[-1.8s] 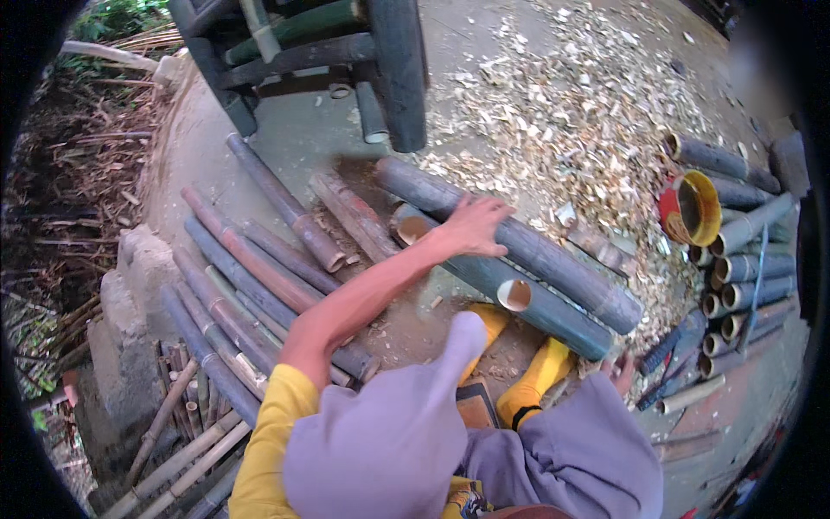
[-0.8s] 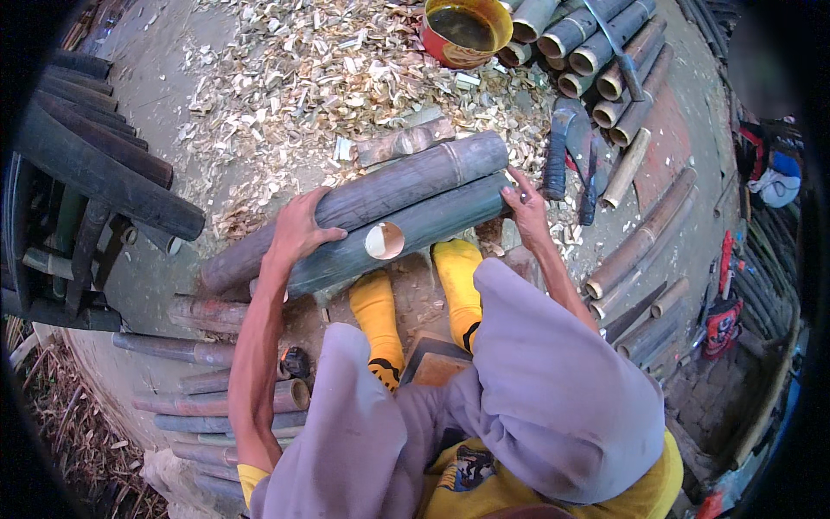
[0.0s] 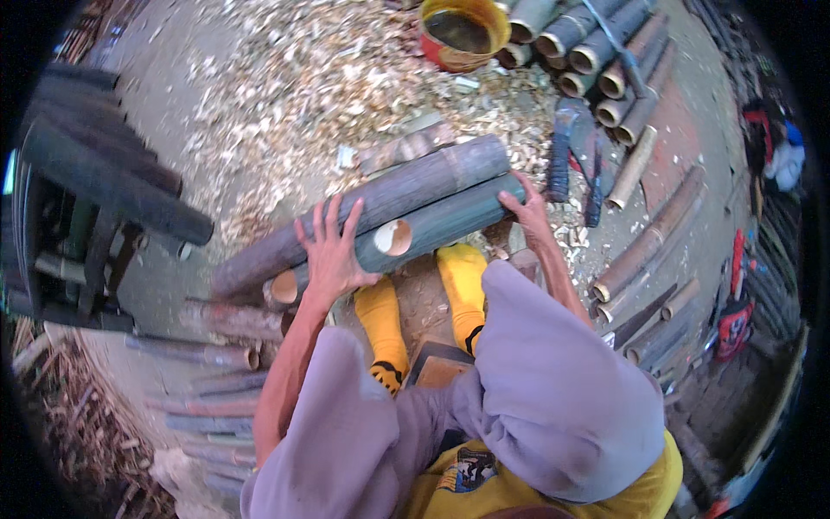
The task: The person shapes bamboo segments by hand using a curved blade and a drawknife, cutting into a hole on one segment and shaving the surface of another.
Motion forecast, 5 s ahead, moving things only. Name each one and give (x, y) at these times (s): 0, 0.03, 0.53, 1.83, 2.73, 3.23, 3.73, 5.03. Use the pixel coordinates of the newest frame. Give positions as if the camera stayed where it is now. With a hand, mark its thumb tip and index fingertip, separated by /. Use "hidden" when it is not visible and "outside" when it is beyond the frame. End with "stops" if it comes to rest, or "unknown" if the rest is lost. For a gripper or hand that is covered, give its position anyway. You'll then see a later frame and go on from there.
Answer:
green bamboo segment with two holes: (396, 236) (396, 237) (405, 234) (379, 251) (378, 243) (398, 239) (396, 238) (392, 243)
thick gray bamboo segment: (367, 208) (369, 206) (377, 202) (337, 219) (336, 210) (368, 207) (360, 208) (357, 211)
short curved knife with black handle: (560, 153) (560, 153) (560, 153) (560, 153) (560, 153) (560, 153) (576, 173) (435, 233)
left hand: (377, 281)/(358, 202) (376, 282)/(356, 203) (376, 280)/(351, 202) (385, 276)/(367, 197) (389, 265)/(370, 189) (380, 279)/(363, 199) stops
right hand: (501, 191)/(508, 173) (498, 192)/(505, 172) (492, 189)/(503, 174) (508, 174)/(518, 163) (515, 171)/(527, 159) (515, 179)/(527, 168) (562, 164)/(578, 149) (434, 243)/(430, 214)

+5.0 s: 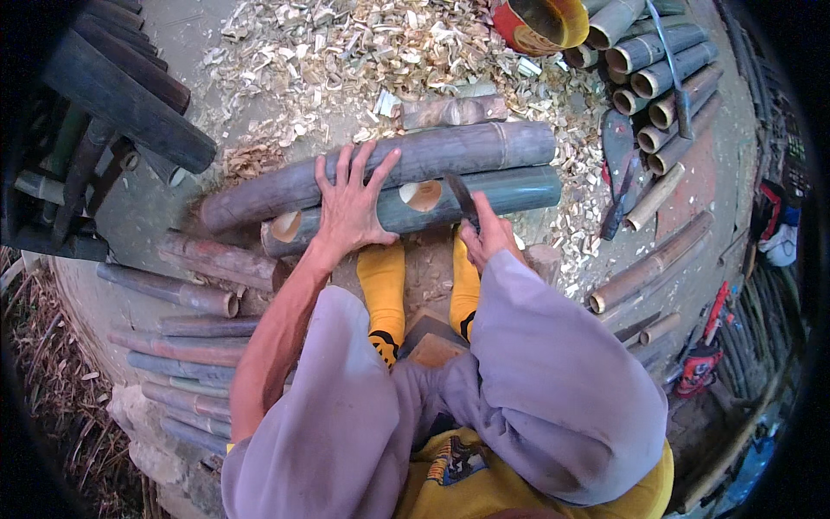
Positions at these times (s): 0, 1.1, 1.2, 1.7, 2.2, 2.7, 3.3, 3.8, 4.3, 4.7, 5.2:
thick gray bamboo segment: (383, 165) (383, 164) (380, 160) (366, 149) (365, 160) (359, 165) (362, 164) (366, 154) (363, 154) (368, 152) (395, 147)
short curved knife with black handle: (466, 208) (462, 214) (465, 209) (691, 147) (311, 266) (294, 254) (248, 240) (285, 204) (281, 202) (296, 5) (715, 231)
left hand: (387, 240)/(394, 153) (390, 240)/(396, 153) (392, 237)/(397, 151) (292, 249)/(261, 177) (292, 251)/(251, 182) (290, 254)/(249, 187) (292, 249)/(251, 182) (271, 205)/(253, 159) (272, 205)/(254, 160) (268, 204)/(254, 160) (258, 211)/(242, 163)
right hand: (462, 218)/(464, 186) (461, 237)/(467, 213) (468, 230)/(474, 205) (674, 140)/(671, 103) (325, 272)/(316, 241) (307, 259)/(305, 239) (273, 239)/(271, 222) (312, 203)/(319, 189) (310, 200)/(316, 186) outside (688, 244)/(711, 221)

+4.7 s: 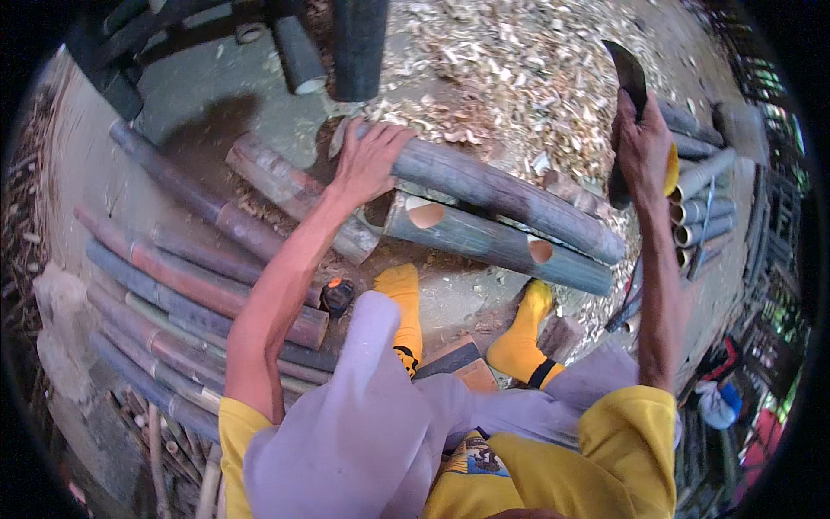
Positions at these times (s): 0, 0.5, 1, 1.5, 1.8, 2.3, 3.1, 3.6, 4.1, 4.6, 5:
green bamboo segment with two holes: (499, 244) (499, 244) (499, 244) (499, 244) (499, 244) (490, 231) (465, 209) (451, 92) (393, 10) stops
thick gray bamboo segment: (490, 186) (506, 192) (503, 194) (503, 194) (503, 194) (503, 194) (503, 194) (503, 194) (486, 199) (553, 163) (565, 199)
short curved knife with black handle: (630, 104) (691, 337) (619, 319) (613, 311) (610, 329) stops
black-handled chisel: (622, 311) (622, 311) (622, 311) (622, 311) (622, 311) (614, 285) (621, 283) stops
left hand: (392, 178)/(415, 132) (373, 178)/(392, 124) (380, 218)/(405, 184) (371, 248)/(389, 221) (395, 254)/(403, 228) (434, 209)/(416, 206) (435, 158)/(442, 136) (461, 175)/(440, 160) (441, 185)/(421, 189) (485, 237)/(477, 217) (465, 250)/(461, 232)
right hand: (624, 98)/(621, 103) (675, 350)/(694, 339) (610, 332)/(627, 329) (603, 325)/(619, 318) (604, 316)/(626, 312) (605, 285)/(623, 277) (564, 307)/(591, 278) (517, 227)/(525, 170) (533, 245)/(541, 197) (549, 303)/(577, 262) (526, 294)/(559, 277)

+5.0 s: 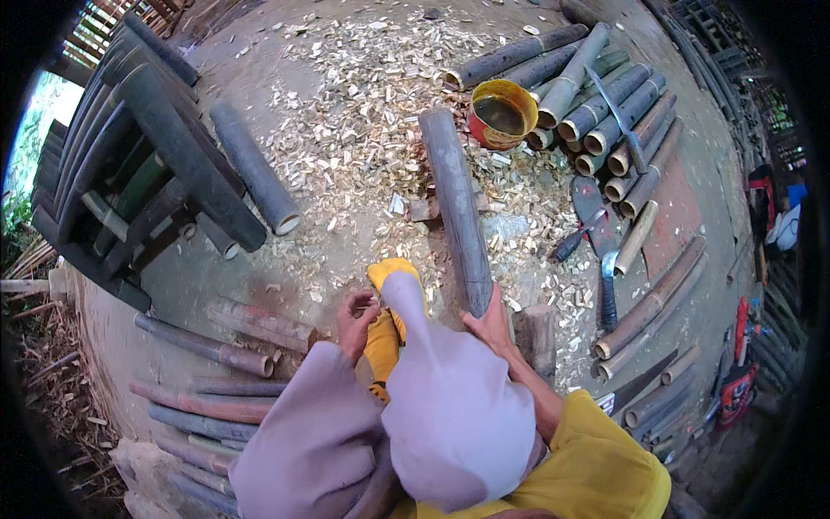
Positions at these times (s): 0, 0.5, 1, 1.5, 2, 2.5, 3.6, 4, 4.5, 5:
thick gray bamboo segment: (459, 210) (456, 207) (441, 202) (447, 180) (429, 197) stops
long brown bamboo pole: (655, 298) (655, 298) (655, 298) (655, 298) (655, 298) (655, 298) (672, 331) (724, 277) (553, 45) (358, 61)
short mottled log: (431, 208) (432, 203) (419, 214) (413, 219) stops
left hand: (377, 306)/(372, 294) (425, 229)/(424, 197) (411, 237)/(407, 208) (317, 342)/(291, 342) (305, 339)/(286, 335) (334, 350)/(319, 338) (315, 325)/(306, 311) (206, 222)/(192, 201) (491, 131)/(485, 57) (383, 76)/(363, 59)
right hand: (464, 312)/(493, 278) (462, 315)/(494, 280) (460, 314)/(482, 282) (432, 353)/(438, 325) (470, 332)/(477, 309) (560, 371)/(575, 363) (636, 362)/(627, 353) (678, 393)/(714, 374) (764, 195)/(788, 157) (653, 205)/(663, 186)

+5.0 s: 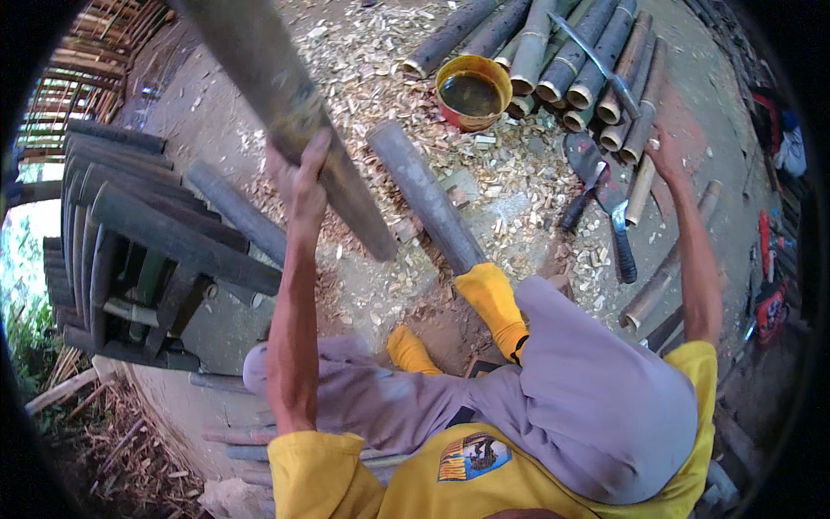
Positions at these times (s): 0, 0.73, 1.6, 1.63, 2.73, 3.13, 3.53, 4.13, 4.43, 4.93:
long brown bamboo pole: (296, 117) (249, 247) (327, 171) (325, 170) (354, 218) (359, 188) (363, 204) (277, 234) (281, 180) (279, 188)
long machete: (599, 65) (592, 50) (441, 119) (439, 119) (450, 108) (478, 146) (476, 150) (518, 176) (531, 169) (416, 138)
left hand: (323, 133)/(298, 114) (261, 269)/(247, 229) (222, 361)/(209, 308) (224, 362)/(211, 309) (201, 367)/(203, 316) (239, 319)/(239, 259) (245, 322)/(251, 274) (344, 194)/(305, 141) (368, 212)/(354, 208) (451, 208)/(440, 185)
right hand: (648, 147)/(655, 124) (603, 103)/(613, 98) (448, 209)/(452, 185) (449, 209)/(452, 184) (472, 189)/(479, 166) (534, 156)/(519, 138) (538, 132)/(523, 125) (574, 186)/(556, 165) (567, 236)/(566, 205) (482, 251)/(488, 198)

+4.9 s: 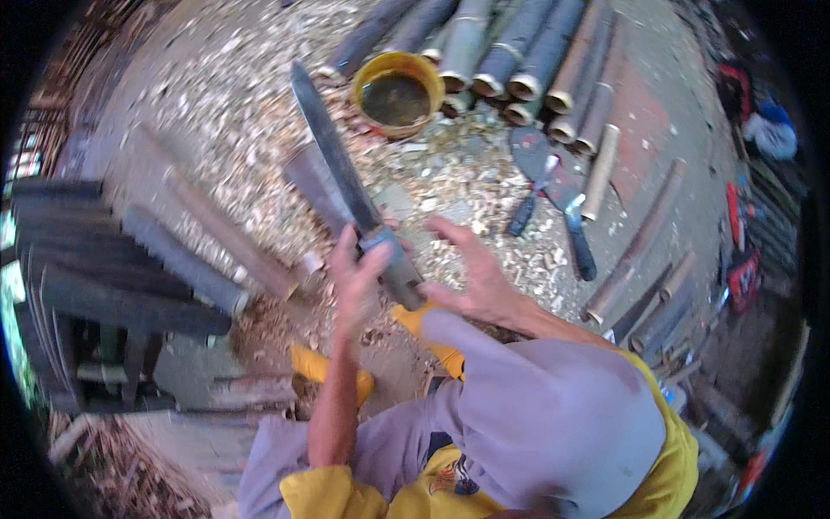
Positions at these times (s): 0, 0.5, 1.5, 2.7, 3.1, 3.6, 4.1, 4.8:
long machete: (340, 166) (246, 243) (304, 238) (303, 240) (315, 239) (311, 242) (316, 240) (312, 246)
thick wooden club: hidden hidden (408, 200) (355, 192) (362, 127) (363, 128) (357, 126) (467, 198)
left hand: (387, 245)/(375, 212) (299, 270)/(293, 269) (278, 262)/(269, 272) (282, 257)/(270, 266) (284, 265)/(276, 269) (284, 266)/(269, 275) (284, 265)/(276, 269) (277, 297)/(262, 280)
right hand: (427, 287)/(431, 225) (535, 327)/(550, 295) (426, 233)/(410, 158) (386, 215)/(335, 154) (365, 118)/(361, 93) (403, 90)/(410, 79) (394, 185)/(393, 128) (472, 257)/(498, 208)

